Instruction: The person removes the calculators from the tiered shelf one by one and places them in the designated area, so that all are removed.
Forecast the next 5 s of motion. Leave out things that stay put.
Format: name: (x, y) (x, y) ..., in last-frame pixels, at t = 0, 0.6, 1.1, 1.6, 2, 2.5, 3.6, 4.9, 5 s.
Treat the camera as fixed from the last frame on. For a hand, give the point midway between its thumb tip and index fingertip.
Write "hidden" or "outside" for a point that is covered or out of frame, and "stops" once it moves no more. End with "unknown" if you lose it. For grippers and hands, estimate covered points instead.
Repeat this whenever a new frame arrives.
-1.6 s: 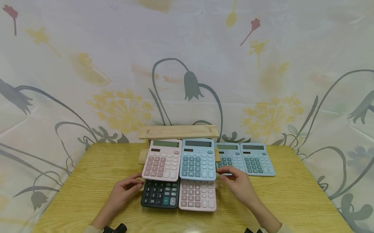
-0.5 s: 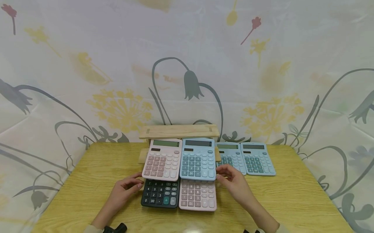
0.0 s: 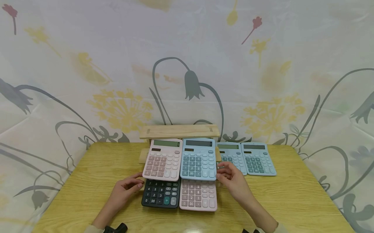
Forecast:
light blue calculator: (199, 159) (200, 159) (200, 159) (201, 160) (204, 160) (208, 160) (225, 157) (253, 152) (256, 152)
right hand: (218, 169) (219, 168) (218, 166) (219, 167) (221, 168) (225, 167) (241, 165) (268, 161) (271, 161)

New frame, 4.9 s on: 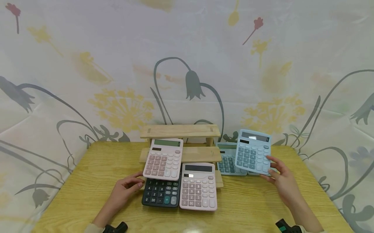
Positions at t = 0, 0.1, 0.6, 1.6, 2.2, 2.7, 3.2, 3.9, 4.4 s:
light blue calculator: (254, 152) (256, 152) (267, 154) (291, 158) (294, 159) (290, 161) (289, 161) (287, 161) (286, 160)
right hand: (268, 161) (271, 161) (281, 164) (308, 166) (314, 168) (313, 167) (310, 168) (307, 171) (305, 170)

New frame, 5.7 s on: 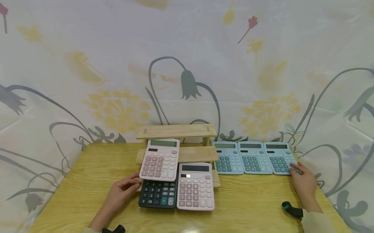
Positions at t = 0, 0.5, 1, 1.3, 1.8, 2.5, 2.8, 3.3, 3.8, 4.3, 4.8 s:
right hand: (294, 166) (295, 164) (298, 161) (293, 158) (279, 156) (254, 155) (244, 155) (229, 155) (219, 156) (208, 160) (193, 167)

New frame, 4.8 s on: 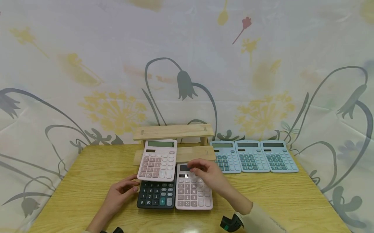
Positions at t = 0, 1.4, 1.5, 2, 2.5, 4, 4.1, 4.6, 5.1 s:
right hand: (191, 167) (175, 166) (174, 166) (173, 166) (173, 166) (176, 167) (176, 167) (177, 168) (178, 169)

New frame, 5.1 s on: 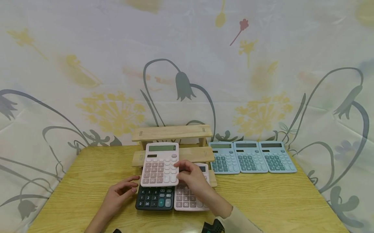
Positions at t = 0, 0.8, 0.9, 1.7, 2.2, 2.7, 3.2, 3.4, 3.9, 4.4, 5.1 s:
pink calculator: (161, 164) (162, 167) (162, 168) (168, 169) (172, 168) (181, 167) (195, 164) (202, 162) (221, 161) (235, 165) (238, 177)
right hand: (177, 170) (179, 172) (179, 173) (185, 174) (189, 173) (198, 172) (212, 169) (218, 168) (237, 167) (250, 171) (253, 181)

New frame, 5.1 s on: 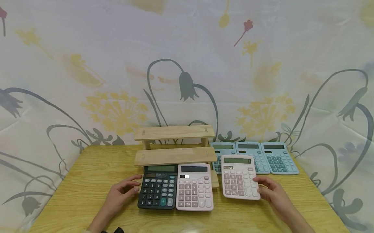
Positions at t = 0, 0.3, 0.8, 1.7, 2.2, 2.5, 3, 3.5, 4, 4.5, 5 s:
pink calculator: (240, 177) (239, 181) (236, 185) (233, 184) stops
right hand: (255, 182) (254, 186) (251, 189) (247, 188) (245, 189) (245, 189) (245, 188) (249, 185) (244, 183) (229, 189) (218, 191)

